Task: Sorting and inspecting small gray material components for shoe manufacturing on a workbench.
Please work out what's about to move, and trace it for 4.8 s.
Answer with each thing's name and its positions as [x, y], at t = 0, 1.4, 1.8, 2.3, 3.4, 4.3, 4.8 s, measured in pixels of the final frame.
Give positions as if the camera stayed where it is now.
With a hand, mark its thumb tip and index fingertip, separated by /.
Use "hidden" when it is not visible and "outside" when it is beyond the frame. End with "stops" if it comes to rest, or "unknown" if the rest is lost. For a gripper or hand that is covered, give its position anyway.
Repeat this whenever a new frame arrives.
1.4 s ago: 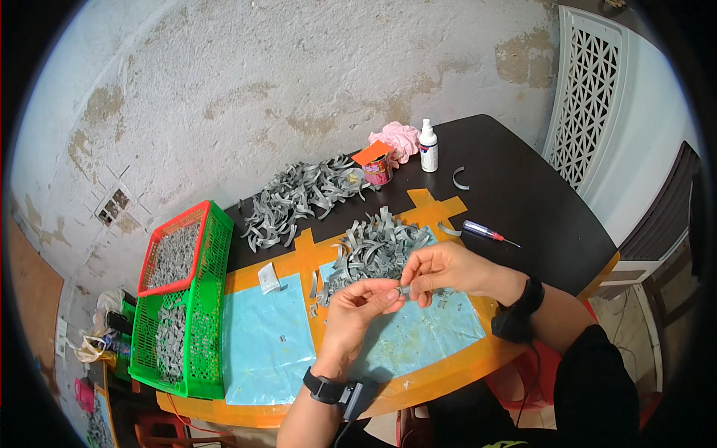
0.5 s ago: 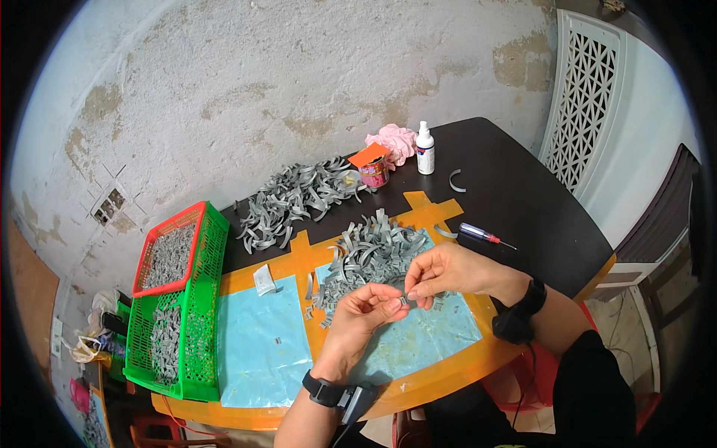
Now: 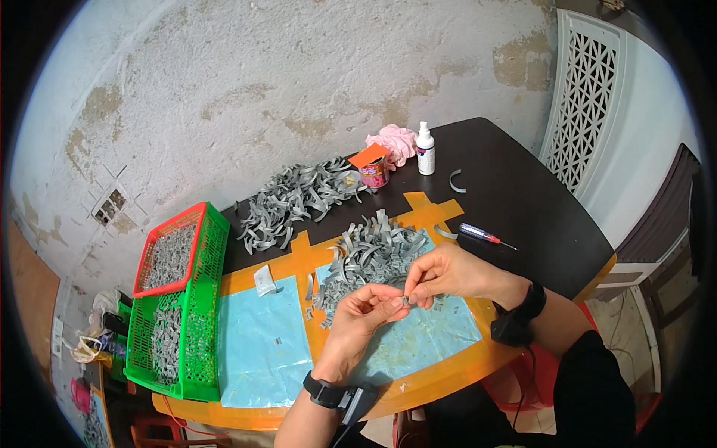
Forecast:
left hand: [400, 301]/[401, 294] [385, 293]/[384, 283] [398, 302]/[394, 282] [396, 298]/[397, 289] [403, 307]/[394, 296] [395, 303]/[389, 294] [395, 301]/[391, 295]
right hand: [414, 296]/[412, 295] [408, 298]/[406, 295] [406, 306]/[391, 297] [408, 298]/[404, 293] [407, 291]/[399, 288] [408, 296]/[402, 289] [409, 294]/[404, 284]

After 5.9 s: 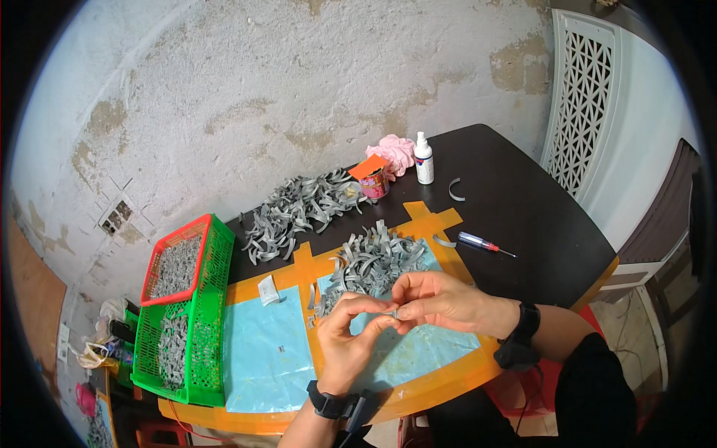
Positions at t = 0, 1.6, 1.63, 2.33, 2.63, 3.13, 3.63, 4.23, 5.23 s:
right hand: [404, 310]/[397, 301] [413, 307]/[407, 294] [413, 306]/[406, 293] [411, 304]/[404, 290] [408, 299]/[406, 279] [409, 299]/[410, 277] [408, 305]/[408, 285] [403, 301]/[399, 303] [404, 297]/[398, 300]

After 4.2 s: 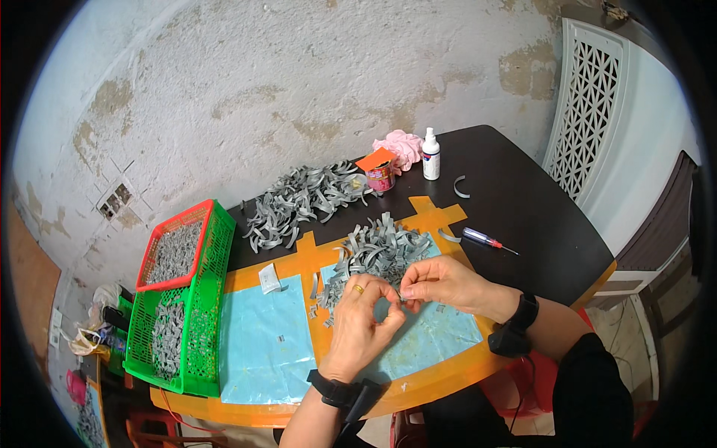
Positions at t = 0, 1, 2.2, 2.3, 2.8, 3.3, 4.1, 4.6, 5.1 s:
small gray fabric strip: hidden hidden hidden hidden [405, 270] [400, 280] [399, 283] stops
left hand: [396, 306]/[392, 300] [400, 300]/[395, 295] [154, 302]/[152, 296] [165, 300]/[162, 294] [387, 285]/[385, 275] [358, 279]/[355, 278] [371, 296]/[369, 285] [382, 302]/[377, 294] [391, 293]/[392, 285]
right hand: [409, 293]/[404, 294] [411, 288]/[403, 292] [413, 260]/[417, 250] [415, 257]/[418, 253] [413, 266]/[412, 266] [409, 279]/[407, 277] [409, 284]/[406, 284] [408, 288]/[404, 286] [407, 289]/[404, 288]

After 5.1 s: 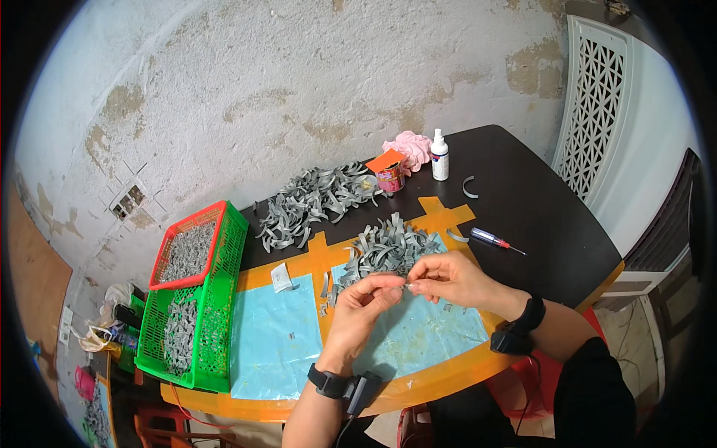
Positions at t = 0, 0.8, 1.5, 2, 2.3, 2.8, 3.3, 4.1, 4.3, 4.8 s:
small gray fabric strip: [409, 287] [408, 291] [410, 294] [411, 300] [412, 301] [412, 297] [412, 297] [413, 293] [411, 297] [409, 287]
left hand: [399, 292]/[401, 283] [396, 294]/[401, 282] [403, 295]/[408, 285] [405, 300]/[408, 291] [407, 300]/[410, 294] [399, 294]/[401, 287] [407, 299]/[408, 290] [406, 294]/[406, 288] [406, 294]/[405, 290] [400, 291]/[401, 281]
right hand: [415, 288]/[412, 287] [417, 290]/[415, 292] [419, 294]/[418, 295] [420, 298]/[420, 291] [419, 299]/[420, 292] [429, 299]/[417, 295] [424, 293]/[422, 292] [419, 289]/[416, 287] [418, 291]/[417, 290] [419, 284]/[418, 284]

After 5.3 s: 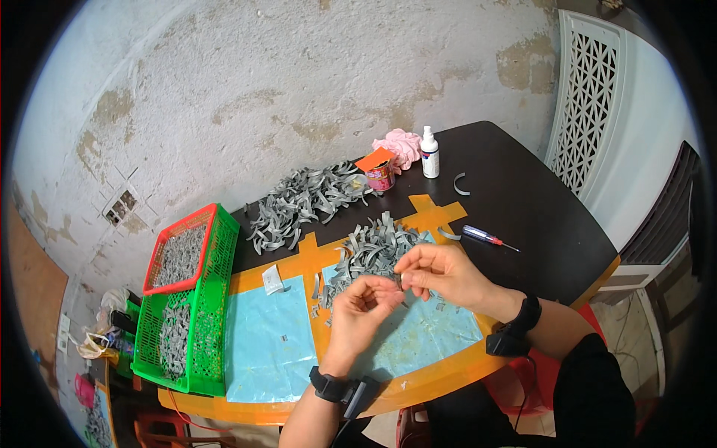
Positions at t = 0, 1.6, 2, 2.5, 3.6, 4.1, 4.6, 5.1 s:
small gray fabric strip: [400, 284] [394, 287] [399, 288] [401, 292] [402, 294] [402, 290] [400, 289] [400, 299]
right hand: [408, 280]/[403, 278] [409, 288]/[403, 284] [412, 287]/[407, 278] [412, 291]/[405, 282] [410, 294]/[410, 285] [412, 286]/[413, 279] [410, 287]/[411, 278] [411, 299]/[414, 284]

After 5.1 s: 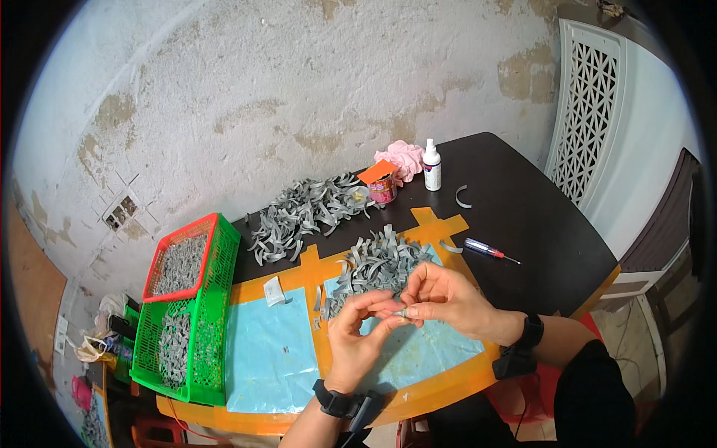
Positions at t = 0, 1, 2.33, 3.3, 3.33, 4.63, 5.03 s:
left hand: [404, 320]/[387, 294] [399, 310]/[389, 292] [395, 307]/[382, 282] [390, 299]/[396, 296] [392, 300]/[397, 298] [399, 314]/[395, 311] [203, 290]/[206, 291]
right hand: [413, 312]/[415, 298] [414, 302]/[417, 286] [410, 307]/[405, 296] [414, 302]/[409, 292] [414, 302]/[409, 292] [415, 303]/[413, 298] [415, 293]/[402, 291]

